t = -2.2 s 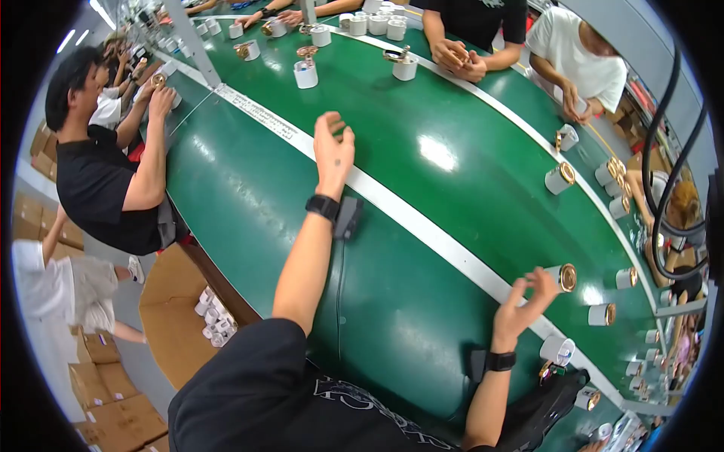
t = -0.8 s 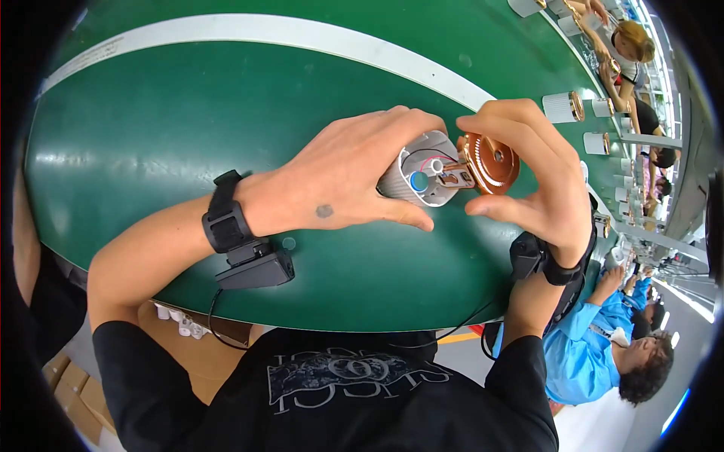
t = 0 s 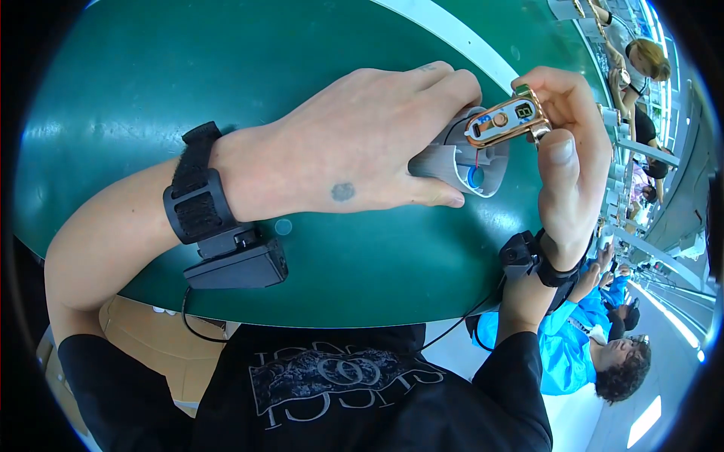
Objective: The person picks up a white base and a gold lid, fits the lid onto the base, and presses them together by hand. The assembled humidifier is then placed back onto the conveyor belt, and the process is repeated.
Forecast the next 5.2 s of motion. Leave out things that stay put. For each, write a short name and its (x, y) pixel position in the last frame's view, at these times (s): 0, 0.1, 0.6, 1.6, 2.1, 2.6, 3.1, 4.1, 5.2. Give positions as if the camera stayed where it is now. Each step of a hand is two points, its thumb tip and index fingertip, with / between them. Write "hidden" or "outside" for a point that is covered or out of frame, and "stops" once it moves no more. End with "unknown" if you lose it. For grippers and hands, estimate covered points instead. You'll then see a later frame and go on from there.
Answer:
white ribbed humidifier base: (466, 158) (463, 157) (470, 138) (475, 137) (457, 146) (460, 149) (462, 147) (469, 154) (461, 163)
gold lid with display tab: (528, 115) (534, 118) (533, 117) (538, 113) (534, 127) (542, 133) (539, 132) (547, 140) (532, 150)
left hand: (441, 191)/(462, 104) (439, 189)/(462, 103) (454, 166)/(474, 112) (459, 167)/(483, 111) (456, 186)/(479, 106) (469, 185)/(489, 108) (473, 176)/(466, 108) (456, 177)/(471, 115) (452, 188)/(467, 123)
right hand: (557, 142)/(519, 83) (561, 150)/(526, 84) (558, 124)/(522, 96) (572, 102)/(524, 95) (543, 154)/(532, 96) (522, 173)/(546, 95) (489, 164)/(541, 93) (502, 181)/(553, 92) (471, 197)/(539, 101)

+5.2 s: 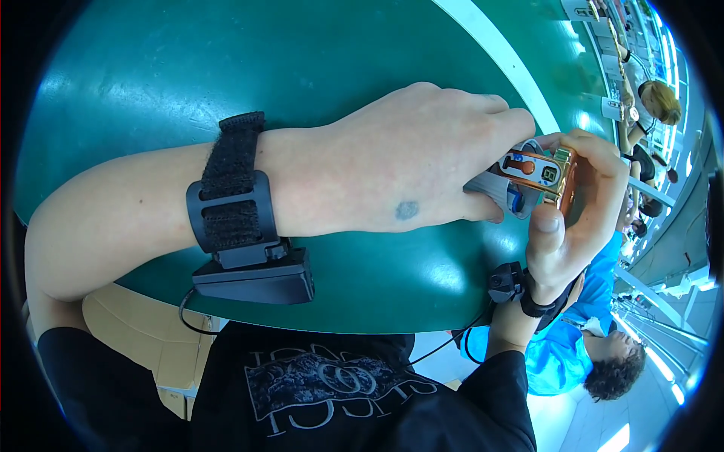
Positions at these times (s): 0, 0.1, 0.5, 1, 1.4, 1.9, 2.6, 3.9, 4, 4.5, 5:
white ribbed humidifier base: (503, 185) (510, 183) (519, 196) (586, 178) (608, 183) (580, 166) (551, 84) (584, 60) (570, 48) (622, 64) (622, 64)
gold lid with display tab: (562, 182) (565, 182) (560, 177) (559, 158) (557, 141) hidden hidden (593, 65) (579, 52) (625, 74) (625, 74)
left hand: (483, 205)/(505, 146) (487, 205)/(509, 147) (498, 214)/(518, 150) (582, 121)/(526, 154) (555, 186)/(506, 129) (525, 158)/(503, 91) (525, 57)/(510, 35) unknown
right hand: (515, 219)/(575, 139) (511, 209)/(569, 136) (544, 201)/(553, 136) (621, 210)/(557, 71) (630, 182)/(549, 86) (581, 145)/(528, 88) (534, 80)/(531, 48) (542, 63)/(577, 59) (532, 60)/(573, 54) (575, 72)/(618, 78) (493, 51)/(543, 19)

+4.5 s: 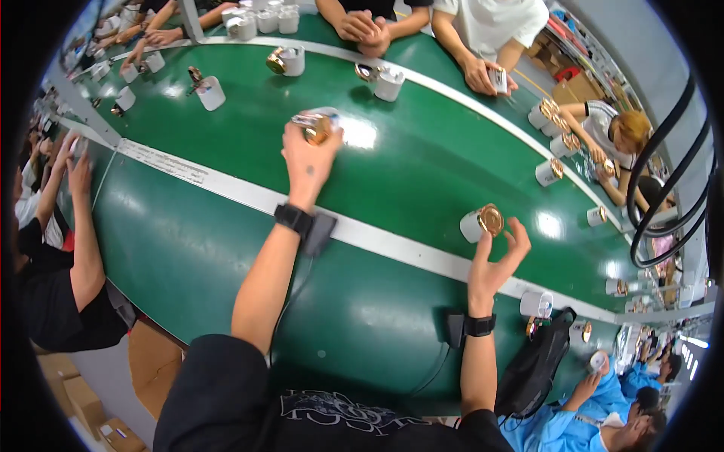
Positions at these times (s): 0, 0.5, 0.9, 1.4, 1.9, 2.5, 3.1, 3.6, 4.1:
white ribbed humidifier base: (322, 124) (416, 248) (425, 243) (412, 249) (419, 250) (425, 280) (433, 285) (434, 282) (440, 290)
gold lid with display tab: (313, 129) (416, 253) (414, 259) (429, 252) (433, 250) (430, 287) (440, 281) (442, 278) (449, 276)
left hand: (345, 137)/(314, 122) (425, 264)/(422, 225) (428, 265)/(423, 230) (421, 267)/(417, 231) (419, 268)/(428, 227) (428, 293)/(447, 268) (436, 297)/(444, 269) (441, 299)/(441, 273) (442, 282)/(435, 279)
right hand: (480, 233)/(513, 217) (408, 267)/(427, 239) (412, 263)/(429, 238) (443, 250)/(445, 230) (431, 245)/(443, 216) (433, 308)/(427, 256) (438, 294)/(445, 250) (443, 283)/(443, 244) (453, 275)/(451, 245)

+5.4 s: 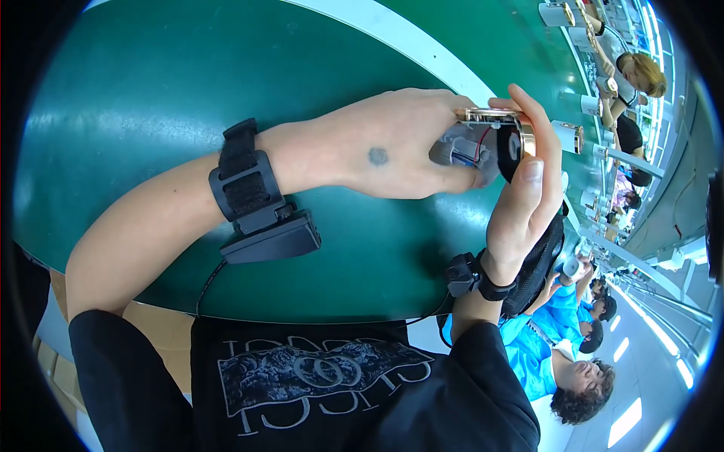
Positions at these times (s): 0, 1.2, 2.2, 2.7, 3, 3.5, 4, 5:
white ribbed humidifier base: (466, 153) (470, 149) (459, 134) (463, 136) (464, 140) (461, 142) (454, 137) outside
gold lid with display tab: (518, 145) (509, 124) (510, 135) (523, 145) (518, 150) (508, 150) (493, 139) outside
left hand: (472, 179)/(479, 129) (473, 145)/(470, 140) (452, 161)/(471, 102) (452, 164)/(476, 107) (456, 163)/(481, 105) (453, 164)/(480, 104) (452, 159)/(466, 114) outside
right hand: (533, 160)/(511, 95) (530, 142)/(493, 84) (510, 149)/(500, 101) (522, 161)/(526, 111) (516, 165)/(519, 120) (496, 163)/(503, 123) (486, 159)/(488, 107) outside

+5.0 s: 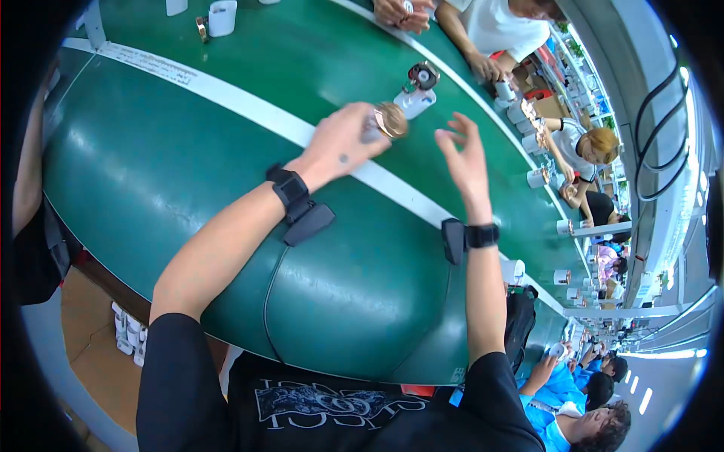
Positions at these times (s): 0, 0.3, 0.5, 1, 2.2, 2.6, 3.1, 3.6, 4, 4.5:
white ribbed humidifier base: (376, 125) (360, 110) (368, 114) (368, 114) hidden hidden hidden hidden hidden hidden
gold lid with display tab: (391, 120) (367, 94) (379, 98) (379, 98) hidden hidden hidden hidden hidden hidden
white ribbed humidifier base: (414, 102) (419, 111) (422, 119) (421, 204) (420, 230) (417, 229) (415, 231) (413, 232) (412, 230) (421, 233)
gold lid with display tab: (423, 77) (428, 85) (440, 93) (423, 207) (435, 214) (444, 219) (443, 222) (440, 226) (439, 219) (451, 216)
left hand: (392, 148)/(375, 124) (371, 116)/(349, 76) (377, 125)/(354, 73) (412, 234)/(421, 194) (423, 251)/(428, 217) (420, 248)/(434, 212) (424, 249)/(429, 220) (429, 245)/(426, 221) (428, 241)/(419, 219) (427, 248)/(434, 211)
right hand: (437, 132)/(456, 115) (415, 109)/(439, 102) (421, 125)/(438, 119) (451, 200)/(456, 173) (456, 231)/(455, 197) (443, 246)/(466, 201) (443, 242)/(464, 203) (442, 245)/(462, 208) (444, 234)/(459, 201) (462, 230)/(471, 198)

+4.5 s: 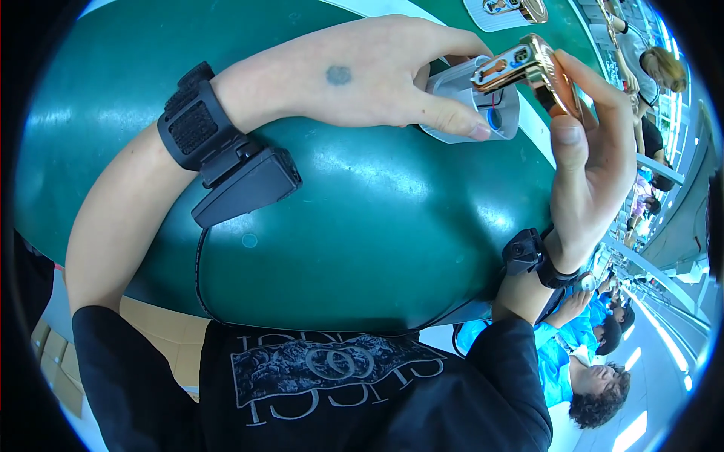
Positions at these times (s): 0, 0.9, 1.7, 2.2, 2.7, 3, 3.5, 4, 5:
white ribbed humidifier base: (469, 104) (464, 104) (469, 114) (477, 114) (482, 108) (486, 95) (484, 98) (485, 99) (471, 90)
gold lid with display tab: (551, 81) (529, 82) (538, 102) (522, 88) (552, 85) (564, 81) (549, 86) (547, 89) (494, 25)
left hand: (477, 134)/(488, 67) (469, 137)/(484, 65) (464, 141)/(484, 76) (468, 142)/(486, 78) (472, 139)/(480, 77) (480, 133)/(475, 74) (487, 134)/(467, 78) (487, 133)/(468, 83) (491, 77)/(472, 5)
right hand: (558, 117)/(567, 61) (519, 121)/(547, 65) (520, 152)/(548, 55) (504, 148)/(537, 29) (524, 123)/(553, 33) (529, 113)/(564, 31) (518, 110)/(554, 35) (518, 98)/(544, 38) (502, 85)/(511, 49)

